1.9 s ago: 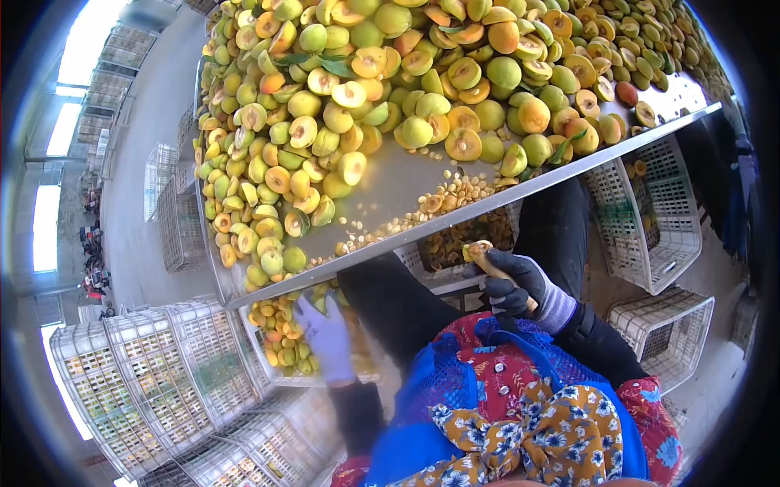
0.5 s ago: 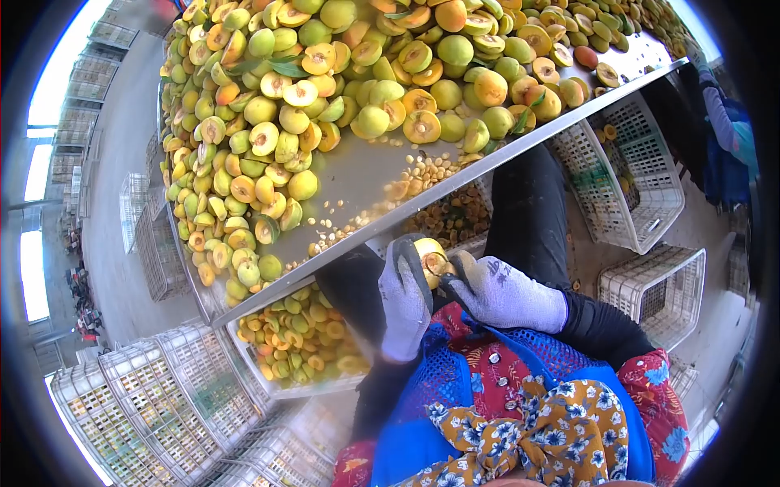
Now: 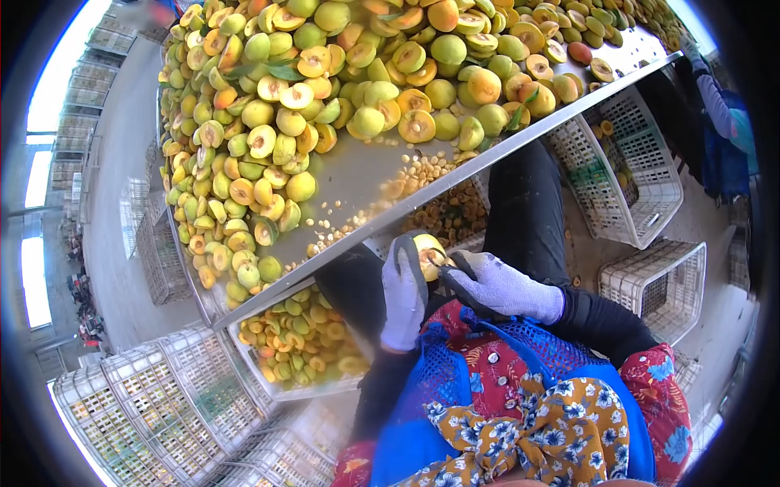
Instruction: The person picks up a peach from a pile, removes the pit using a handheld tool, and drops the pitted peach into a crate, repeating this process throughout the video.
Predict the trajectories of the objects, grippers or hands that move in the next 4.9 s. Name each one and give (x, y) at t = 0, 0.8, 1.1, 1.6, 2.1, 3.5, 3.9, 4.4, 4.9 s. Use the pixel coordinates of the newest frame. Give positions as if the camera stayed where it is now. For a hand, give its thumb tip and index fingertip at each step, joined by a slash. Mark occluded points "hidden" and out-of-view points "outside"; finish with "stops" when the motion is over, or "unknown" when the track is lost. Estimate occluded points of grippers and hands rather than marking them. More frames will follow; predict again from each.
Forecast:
wooden-handled pitting tool: (448, 268) (449, 263) (455, 263) (485, 277) (490, 272) (457, 237) (436, 246) (438, 253) (451, 253)
yellow peach half: (428, 256) (433, 244) (439, 246) (458, 249) (466, 248) hidden hidden hidden hidden
yellow-green peach half: (300, 186) (300, 186) (300, 186) (300, 186) (300, 186) (346, 193) (407, 234) (417, 242) (433, 245)
left hand: (408, 244)/(416, 236) (425, 257)/(420, 224) (419, 235)/(433, 226) (431, 237)/(457, 233) (444, 236)/(473, 233) (327, 184)/(348, 189) (370, 216)/(405, 214) (394, 231)/(410, 217) (418, 234)/(421, 224)
right hand: (446, 278)/(454, 274) (452, 276)/(452, 284) (449, 266)/(448, 285) (470, 255)/(472, 279) (479, 252)/(486, 277) (458, 240)/(461, 255) (441, 267)/(452, 247) (441, 269)/(451, 252) (450, 269)/(451, 262)

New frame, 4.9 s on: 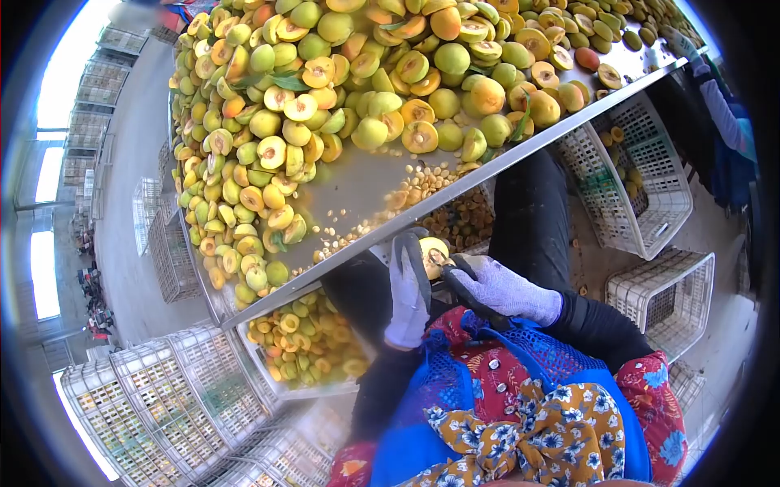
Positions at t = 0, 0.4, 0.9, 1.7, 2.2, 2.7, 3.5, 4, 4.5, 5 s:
wooden-handled pitting tool: (448, 265) (454, 264) (447, 283) (477, 289) (482, 289) (486, 292) (481, 293) (474, 276) (474, 284) (471, 288)
yellow-green peach half: (431, 257) (428, 256) (432, 269) (455, 263) (462, 265) (458, 265) (454, 255) (460, 262) (465, 276) (461, 282)
left hand: (417, 246)/(421, 236) (420, 259)/(419, 239) (399, 251)/(431, 249) (442, 240)/(457, 250) (456, 242)/(463, 250) (437, 228)/(462, 254) (418, 234)/(452, 240) (428, 226)/(466, 249) (469, 262)/(464, 252) (450, 262)/(447, 240)
right hand: (446, 281)/(449, 274) (459, 278)/(467, 268) (451, 295)/(466, 277) (467, 265)/(472, 292) (470, 265)/(473, 292) (468, 269)/(468, 296) (467, 266)/(461, 293) (469, 276)/(478, 281) (491, 300)/(496, 280) (490, 306)/(489, 283)

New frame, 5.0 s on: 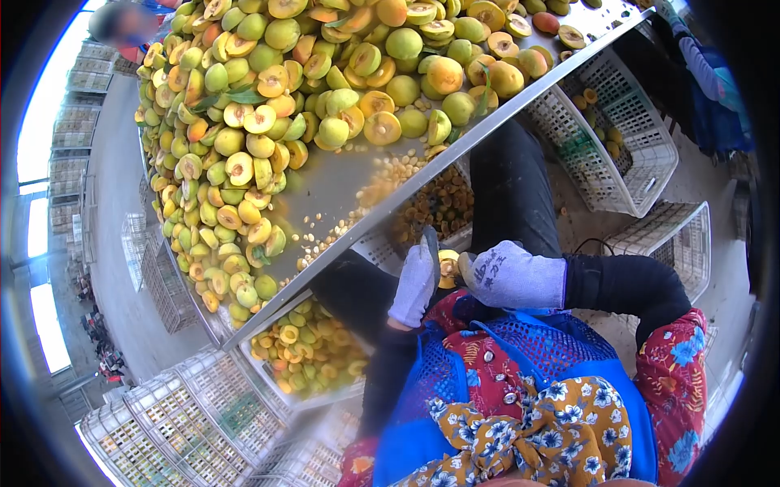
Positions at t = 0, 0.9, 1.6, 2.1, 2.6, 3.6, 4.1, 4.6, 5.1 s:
wooden-handled pitting tool: (457, 273) (434, 211) (462, 214) (419, 241) (431, 246) (451, 271) (454, 265) (445, 257) (442, 260)
yellow-green peach half: (447, 268) (321, 317) hidden hidden hidden hidden hidden hidden hidden
orange-fleshed peach half: (381, 128) (381, 128) (392, 151) (404, 230) (415, 236) (434, 234) (427, 225) (429, 244) (431, 252)
left hand: (433, 250)/(427, 228) (313, 318)/(312, 309) (388, 156)/(369, 139) (378, 218)/(395, 210) (383, 225)/(396, 214) (419, 226)/(418, 225) (404, 225)/(422, 219) (411, 229)/(430, 228) (426, 244)/(427, 230)
right hand: (479, 289)/(475, 266) (441, 230)/(437, 202) (460, 224)/(468, 211) (427, 255)/(440, 243) (437, 262)/(450, 249) (432, 265)/(433, 281) (433, 236)/(434, 269) (435, 255)/(454, 276) (447, 274)/(467, 261)

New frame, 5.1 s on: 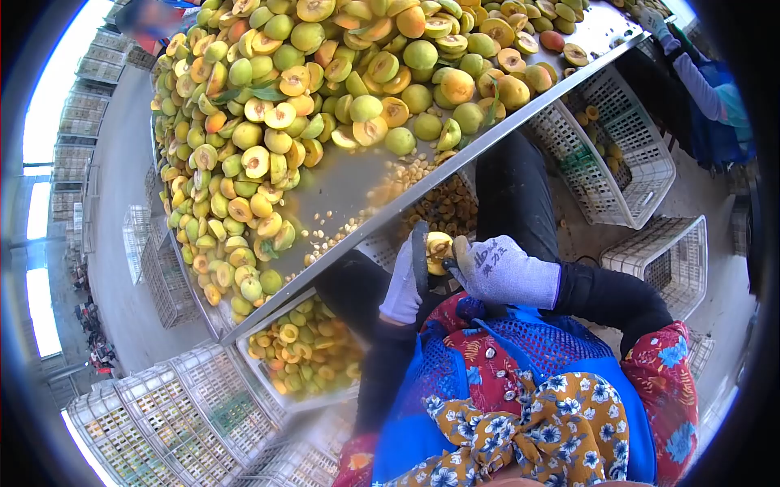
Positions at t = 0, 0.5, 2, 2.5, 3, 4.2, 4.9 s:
wooden-handled pitting tool: (448, 257) (450, 237) (450, 211) (430, 239) (467, 260) (478, 240) (431, 235)
orange-fleshed peach half: (438, 251) (362, 293) hidden hidden hidden hidden hidden
green-skinned peach half: (400, 140) (400, 140) (401, 187) (414, 228) (433, 234) hidden hidden
green-skinned peach half: (366, 110) (366, 110) (366, 110) (366, 110) (366, 110) (373, 100) (415, 221)
left hand: (434, 241)/(434, 230) (364, 297)/(342, 272) (381, 163)/(406, 168) (383, 208)/(416, 207) (408, 218)/(440, 218) (388, 136)/(358, 120) (400, 213)/(406, 205)
right hand: (453, 270)/(472, 259) (444, 239)/(451, 251) (447, 221)/(457, 213) (437, 258)/(444, 236) (450, 237)/(457, 268) (464, 222)/(460, 241) (434, 247)/(444, 236)

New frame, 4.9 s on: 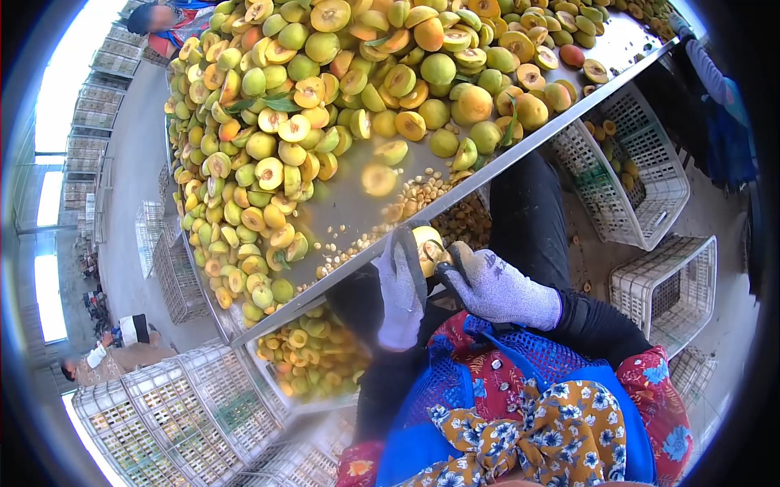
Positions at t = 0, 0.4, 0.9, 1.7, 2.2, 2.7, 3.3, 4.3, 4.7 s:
wooden-handled pitting tool: (442, 261) (446, 265) (436, 272) (446, 266) (459, 276) (474, 288) (474, 302) (477, 277) (439, 252)
green-skinned peach half: (427, 248) (430, 257) (420, 262) (416, 257) (433, 256) (441, 268) (437, 282) hidden hidden
yellow peach half: (379, 179) (379, 179) (379, 179) (379, 179) (379, 179) (379, 179) (379, 179) (388, 176) (412, 245)
left hand: (412, 239)/(419, 229) (418, 252)/(411, 232) (389, 246)/(418, 232) (419, 235)/(421, 218) (431, 238)/(436, 230) (430, 250)/(456, 245) (428, 272)/(451, 261) (389, 177)/(368, 167) (375, 232)/(416, 228)
right hand: (445, 273)/(455, 262) (445, 276)/(445, 276) (439, 287)/(450, 281) (450, 273)/(445, 268) (445, 264)/(450, 291) (459, 265)/(460, 295) (457, 280)/(454, 306) (464, 258)/(461, 276) (442, 267)/(454, 255)

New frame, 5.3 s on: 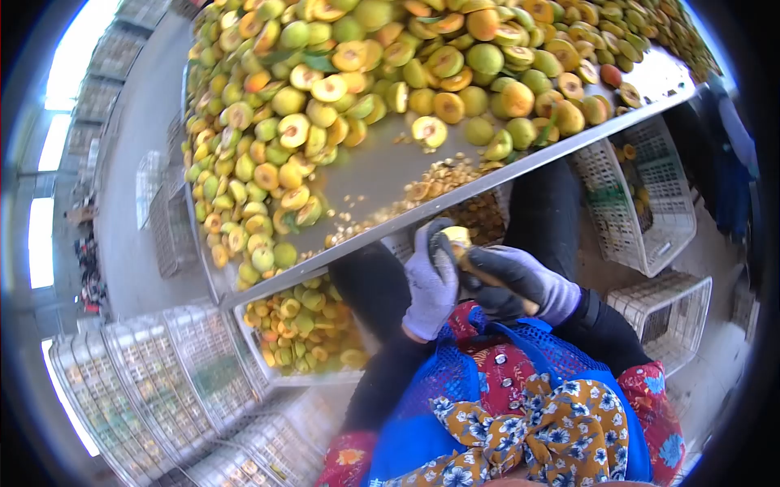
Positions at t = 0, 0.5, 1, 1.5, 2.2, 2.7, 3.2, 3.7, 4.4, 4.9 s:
wooden-handled pitting tool: (485, 275) (492, 268) (501, 263) (462, 240) (488, 286) (492, 298) (489, 299) (485, 279) (476, 254) (456, 254)
yellow peach half: (455, 240) (373, 278) hidden hidden hidden hidden hidden hidden hidden hidden
pale yellow peach half: (429, 131) (429, 131) (440, 133) (446, 229) (454, 256) (466, 263) (466, 263) hidden hidden hidden
red-centered peach half: (292, 130) (292, 130) (292, 130) (292, 130) (292, 130) (292, 130) (292, 130) (292, 130) (371, 195) (439, 246)
left hand: (443, 238)/(449, 225) (363, 280)/(356, 274) (443, 129)/(422, 111) (419, 206)/(445, 209) (435, 244)/(459, 233) (457, 257)/(470, 245) (478, 265)/(475, 249) (317, 296)/(302, 292) (370, 193)/(367, 178) (435, 239)/(442, 228)
right hand: (474, 255)/(471, 287) (488, 242)/(486, 271) (491, 240)/(486, 267) (467, 254)/(480, 244) (476, 257)/(476, 290) (480, 272)/(478, 307) (477, 271)/(477, 303) (480, 257)/(467, 272) (475, 259)/(473, 266) (461, 273)/(474, 258)

